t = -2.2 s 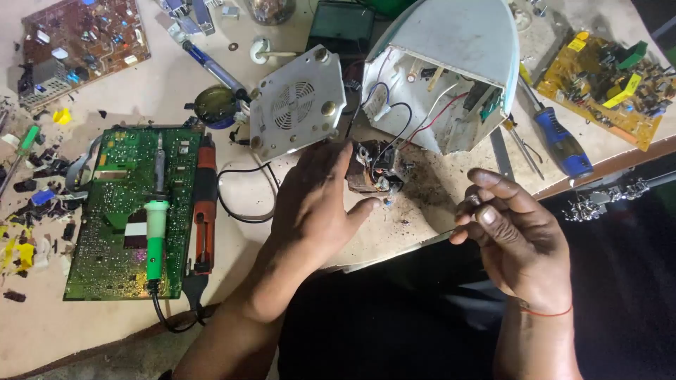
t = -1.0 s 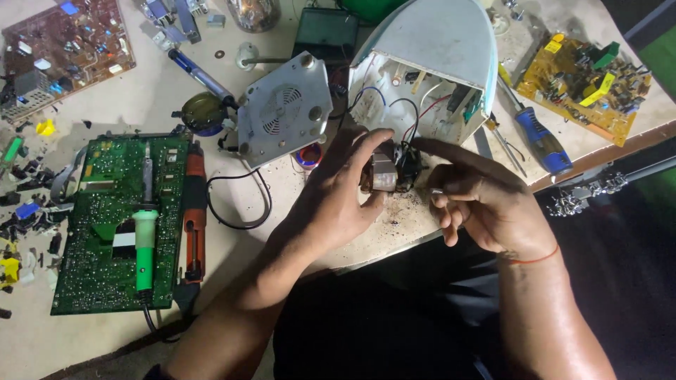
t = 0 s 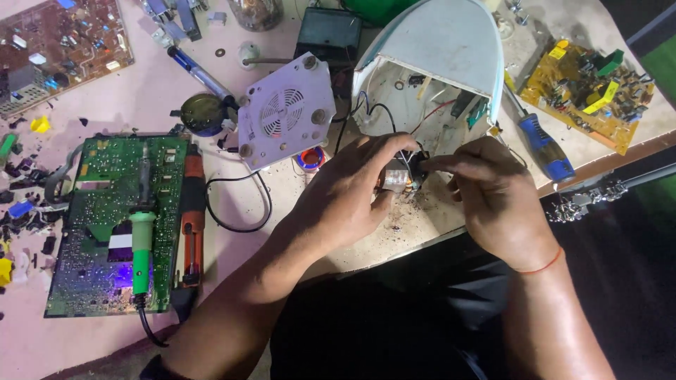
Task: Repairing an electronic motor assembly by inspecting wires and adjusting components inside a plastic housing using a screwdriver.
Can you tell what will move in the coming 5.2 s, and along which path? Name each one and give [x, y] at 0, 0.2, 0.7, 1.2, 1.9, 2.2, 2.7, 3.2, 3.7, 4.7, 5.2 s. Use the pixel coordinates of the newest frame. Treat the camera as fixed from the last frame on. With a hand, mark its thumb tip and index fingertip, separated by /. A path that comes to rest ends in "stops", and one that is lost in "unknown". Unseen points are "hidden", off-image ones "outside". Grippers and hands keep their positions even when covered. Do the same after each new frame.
small metal motor part: hidden hidden [452, 172] [443, 155] [425, 166] hidden hidden hidden hidden hidden hidden
left hand: [384, 194]/[413, 150] [376, 198]/[400, 151] [391, 202]/[412, 156] [383, 201]/[408, 161] [386, 201]/[408, 161] [386, 201]/[408, 163] [384, 200]/[408, 164] [387, 203]/[410, 165] [374, 201]/[401, 159] [394, 193]/[387, 151] [391, 197]/[396, 163]
right hand: [464, 171]/[425, 163] [461, 164]/[426, 154] [465, 172]/[449, 160] [436, 167]/[443, 148] [434, 170]/[426, 159] [428, 174]/[422, 163] [431, 161]/[428, 167] [421, 168]/[419, 161] [416, 196]/[420, 162] [407, 204]/[420, 174] [446, 181]/[432, 159]

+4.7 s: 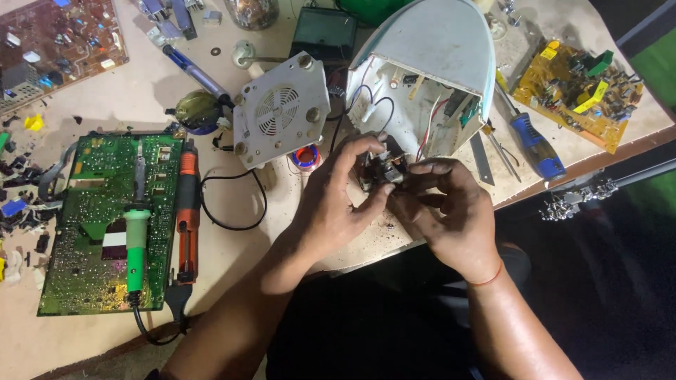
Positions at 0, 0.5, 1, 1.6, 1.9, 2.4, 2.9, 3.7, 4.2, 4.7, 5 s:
yellow-handled screwdriver: [492, 138] [492, 138] [492, 138] [487, 138] [484, 140] [542, 107] [477, 193] [474, 184] [473, 176] stops
left hand: [386, 190]/[379, 149] [384, 194]/[388, 160] [383, 192]/[385, 157] [385, 189]/[390, 165] [383, 191]/[386, 165] [373, 176]/[378, 165] [377, 190]/[386, 173] [382, 187]/[388, 177] [385, 189]/[384, 174] [391, 192]/[378, 184] [390, 190]/[389, 176]
right hand: [400, 201]/[412, 172] [437, 178]/[423, 157] [500, 154]/[505, 152] [498, 154]/[501, 155] [491, 157]/[506, 153] [538, 153]/[543, 145] [433, 191]/[445, 179] [426, 186]/[434, 180] [424, 181]/[415, 184] [427, 181]/[421, 177] [424, 181]/[414, 179]

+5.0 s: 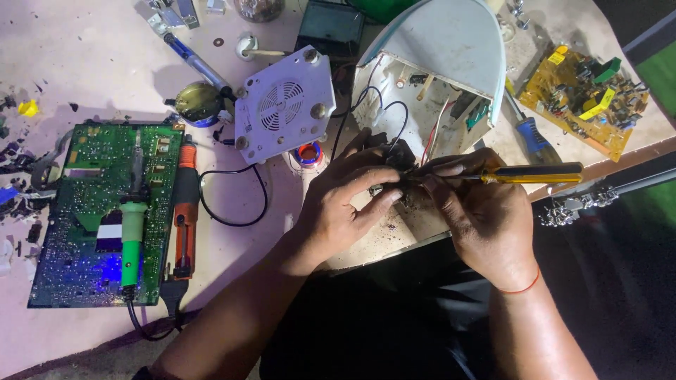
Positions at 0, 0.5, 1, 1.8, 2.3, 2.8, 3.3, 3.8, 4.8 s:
small electric motor with wires: [392, 169] [394, 168] [393, 170] [402, 167] [404, 163] [394, 163] stops
yellow-handled screwdriver: [492, 176] [511, 177] [458, 180] [450, 183] [406, 197] [381, 198] [386, 192] [325, 160] [318, 157]
left hand: [397, 191]/[397, 177] [404, 198]/[403, 177] [403, 197]/[403, 178] [396, 192]/[404, 175] [390, 200]/[394, 162] [366, 162]/[372, 173] [372, 154]/[381, 154] [336, 175]/[309, 142] [362, 159]/[360, 145]
right hand: [433, 184]/[422, 181] [447, 183]/[460, 175] [419, 183]/[415, 161] [445, 198]/[435, 179] [415, 216]/[428, 185] [401, 205]/[415, 176] [389, 194]/[417, 178] [392, 202]/[419, 182] [395, 200]/[420, 180]

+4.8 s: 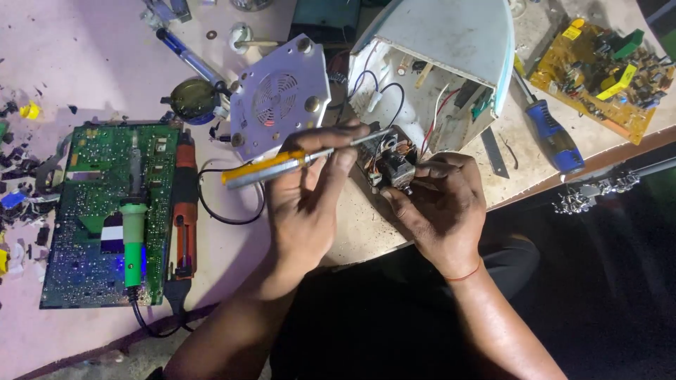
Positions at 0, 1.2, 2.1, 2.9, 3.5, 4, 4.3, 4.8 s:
yellow-handled screwdriver: [304, 158] [324, 152] [324, 152] [324, 151] [324, 151] [326, 152] [323, 150] [320, 148]
left hand: [351, 159]/[346, 145] [356, 161]/[354, 147] [356, 158]/[359, 151] [353, 161]/[354, 156] [358, 157]/[361, 153] stops
right hand: [392, 197]/[417, 176] [434, 153]/[422, 155] [408, 169]/[411, 151] [407, 168]/[410, 150] [407, 168]/[409, 151] [408, 169]/[408, 154] stops

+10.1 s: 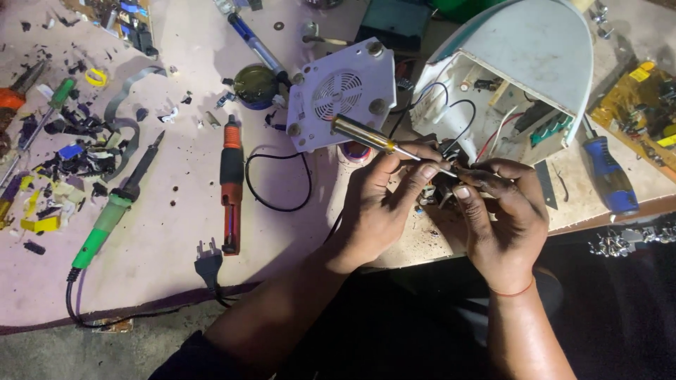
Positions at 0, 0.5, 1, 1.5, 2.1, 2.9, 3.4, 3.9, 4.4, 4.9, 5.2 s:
yellow-handled screwdriver: [393, 147] [401, 146] [401, 144] [399, 144] [398, 145] [409, 146] [417, 152] [417, 154] [415, 157] [429, 155] [430, 152]
left hand: [429, 167]/[435, 153] [436, 167]/[447, 160] [440, 164]/[446, 161] [439, 162]/[446, 160] [440, 162]/[446, 161] [448, 166]/[451, 166] [454, 171]/[458, 170] [455, 171]/[461, 170] [454, 173]/[460, 172] [461, 175]/[469, 169] [465, 175]/[472, 166]
right hand: [464, 182]/[470, 171] [467, 183]/[473, 170] [471, 186]/[474, 170] [471, 183]/[473, 169] [469, 186]/[472, 175] [476, 184]/[479, 173] [490, 175]/[490, 163] [493, 175]/[493, 164] [490, 176]/[490, 163] [481, 190]/[483, 167] [484, 184]/[485, 171]

